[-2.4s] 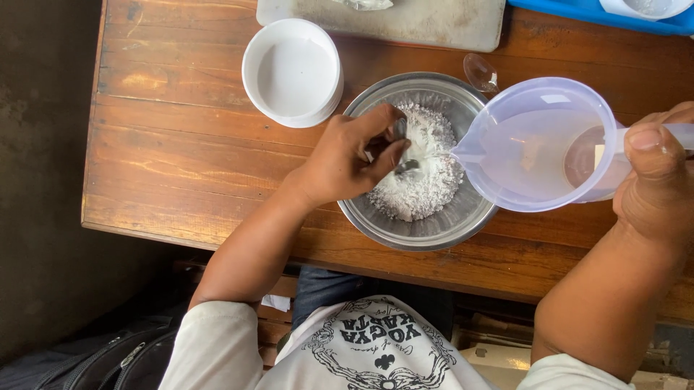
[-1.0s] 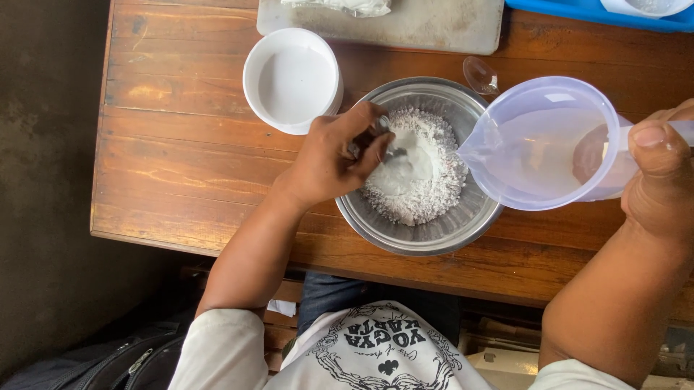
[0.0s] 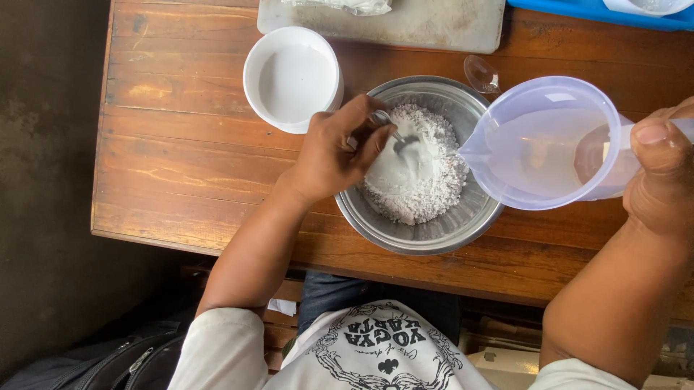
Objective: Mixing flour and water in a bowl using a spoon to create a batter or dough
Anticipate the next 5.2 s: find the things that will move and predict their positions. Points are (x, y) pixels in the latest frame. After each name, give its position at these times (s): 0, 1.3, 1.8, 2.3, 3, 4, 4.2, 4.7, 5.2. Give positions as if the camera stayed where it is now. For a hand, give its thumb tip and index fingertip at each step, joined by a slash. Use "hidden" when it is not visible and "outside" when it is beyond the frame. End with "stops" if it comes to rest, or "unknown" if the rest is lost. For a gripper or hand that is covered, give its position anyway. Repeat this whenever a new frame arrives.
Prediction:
translucent purple measuring jug: (560, 145) (664, 97) (639, 74) (619, 70) stops
metal mixing utensil: (390, 130) (399, 131) (399, 133) (401, 136) (482, 128) (468, 161) (446, 180) (458, 127) (442, 174)
left hand: (393, 133)/(385, 123) (396, 127)/(385, 116) (395, 132)/(387, 118) (398, 136)/(400, 130) (364, 128)/(353, 111) (338, 137)/(357, 101) (344, 130)/(357, 105) (349, 131)/(349, 121) (348, 133)/(351, 117)
right hand: (638, 124)/(662, 166) outside outside unknown

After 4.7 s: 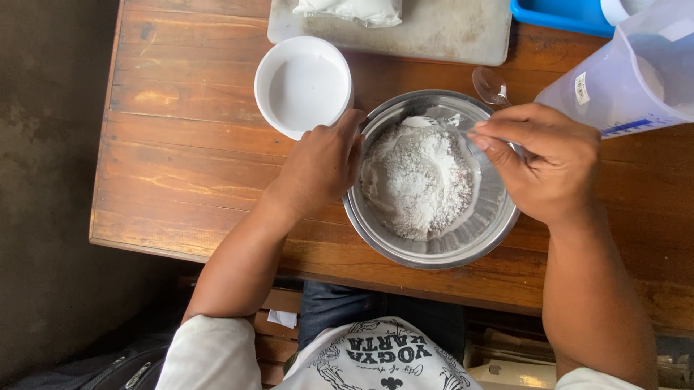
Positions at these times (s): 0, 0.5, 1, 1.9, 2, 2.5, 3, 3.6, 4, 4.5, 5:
metal mixing utensil: (473, 136) (456, 184) (500, 138) (485, 177) (459, 184) (479, 130) (469, 130) (448, 148) (460, 179) (443, 176) (442, 165)
right hand: (475, 139)/(481, 128) (472, 180)/(465, 177) (515, 124)/(511, 126) (494, 162)/(491, 163) (470, 174)/(466, 172) (496, 126)/(493, 126) (479, 135)/(480, 126) (456, 150)/(453, 143) (470, 176)/(464, 174) (452, 175)/(447, 171) (452, 165)/(448, 161)

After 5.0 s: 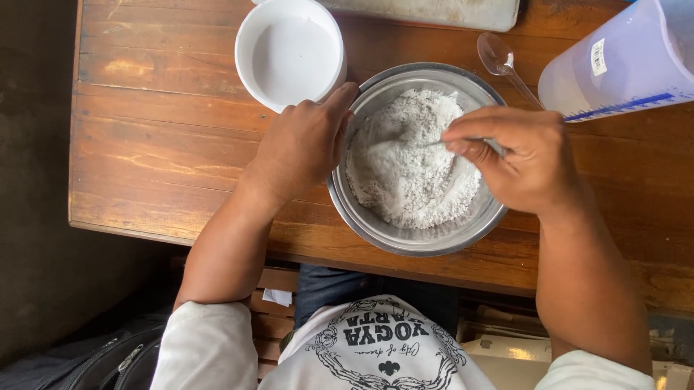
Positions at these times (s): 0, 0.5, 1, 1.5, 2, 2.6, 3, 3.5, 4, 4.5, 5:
metal mixing utensil: (442, 142) (458, 124) (509, 97) (450, 151) (508, 107) (436, 176) (415, 183) (496, 179) (469, 135) (463, 166) (474, 162)
left hand: (347, 115)/(349, 100) (347, 116)/(348, 99) (334, 134)/(332, 124) (334, 131)/(338, 113) (333, 133)/(333, 124) (332, 134)/(339, 121) (333, 133)/(338, 123) (336, 131)/(339, 122) (335, 131)/(338, 123) (336, 131)/(337, 123) (336, 129)/(347, 106)
right hand: (454, 142)/(450, 138) (475, 125)/(471, 123) (529, 90)/(525, 90) (463, 141)/(453, 145) (525, 95)/(520, 93) (449, 174)/(439, 170) (438, 179)/(425, 180) (510, 168)/(504, 170) (481, 133)/(476, 134) (476, 160)/(471, 164) (486, 155)/(480, 154)

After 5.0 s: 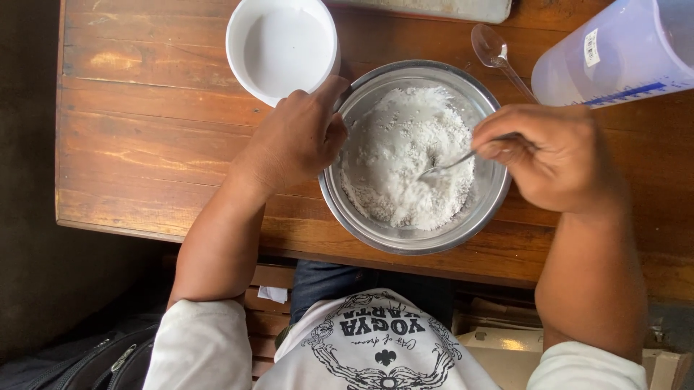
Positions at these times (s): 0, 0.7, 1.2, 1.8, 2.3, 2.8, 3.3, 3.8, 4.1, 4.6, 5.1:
metal mixing utensil: (470, 155) (485, 151) (474, 123) (455, 145) (494, 148) (441, 175) (490, 141) (430, 167) (428, 137) (419, 127) (428, 171)
right hand: (481, 147)/(476, 146) (492, 140)/(491, 140) (490, 119)/(486, 124) (467, 149)/(462, 142) (512, 145)/(507, 148) (457, 176)/(448, 168) (507, 137)/(505, 133) (441, 157)/(437, 154) (446, 138)/(444, 130) (435, 121)/(425, 135) (447, 154)/(438, 163)

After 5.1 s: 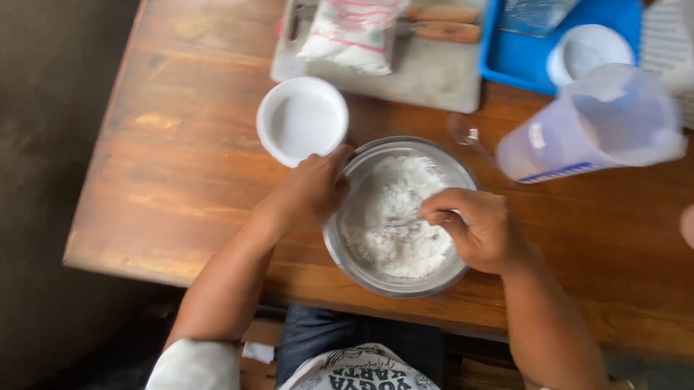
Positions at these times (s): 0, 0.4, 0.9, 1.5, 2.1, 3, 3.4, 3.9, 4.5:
metal mixing utensil: (416, 220) (464, 183) (484, 196) (464, 209) (483, 203) (415, 206) (470, 169) (419, 215) (433, 188)
left hand: (341, 179)/(349, 160) (347, 175)/(356, 159) (384, 180)/(401, 180) (387, 182)/(404, 167) (364, 170)/(378, 150) (341, 179)/(347, 157) (335, 186)/(342, 162) (336, 186)/(344, 167) (337, 183)/(344, 157)
right hand: (431, 207)/(424, 214) (471, 178)/(456, 182) (486, 201)/(479, 195) (475, 212)/(466, 208) (498, 192)/(480, 198) (429, 191)/(417, 201) (480, 164)/(475, 165) (434, 215)/(427, 209) (443, 183)/(435, 188)

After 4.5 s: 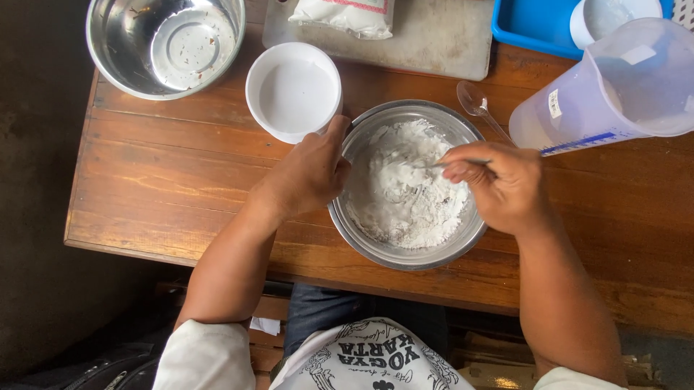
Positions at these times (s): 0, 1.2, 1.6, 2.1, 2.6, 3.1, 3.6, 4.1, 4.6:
metal mixing utensil: (441, 165) (420, 179) (435, 207) (413, 183) (437, 212) (414, 172) (410, 171) (446, 199) (481, 151)
left hand: (338, 159)/(347, 131) (337, 161)/(344, 132) (336, 161)/(341, 144) (332, 163)/(340, 146) (333, 162)/(339, 151) (332, 165)/(339, 145) (333, 164)/(336, 152) (332, 163)/(337, 151) (332, 163)/(339, 146)
right hand: (452, 160)/(444, 164) (436, 170)/(428, 176) (452, 213)/(444, 207) (429, 185)/(420, 188) (457, 209)/(447, 214) (432, 172)/(423, 181) (430, 168)/(419, 164) (459, 198)/(450, 190) (494, 144)/(489, 140)

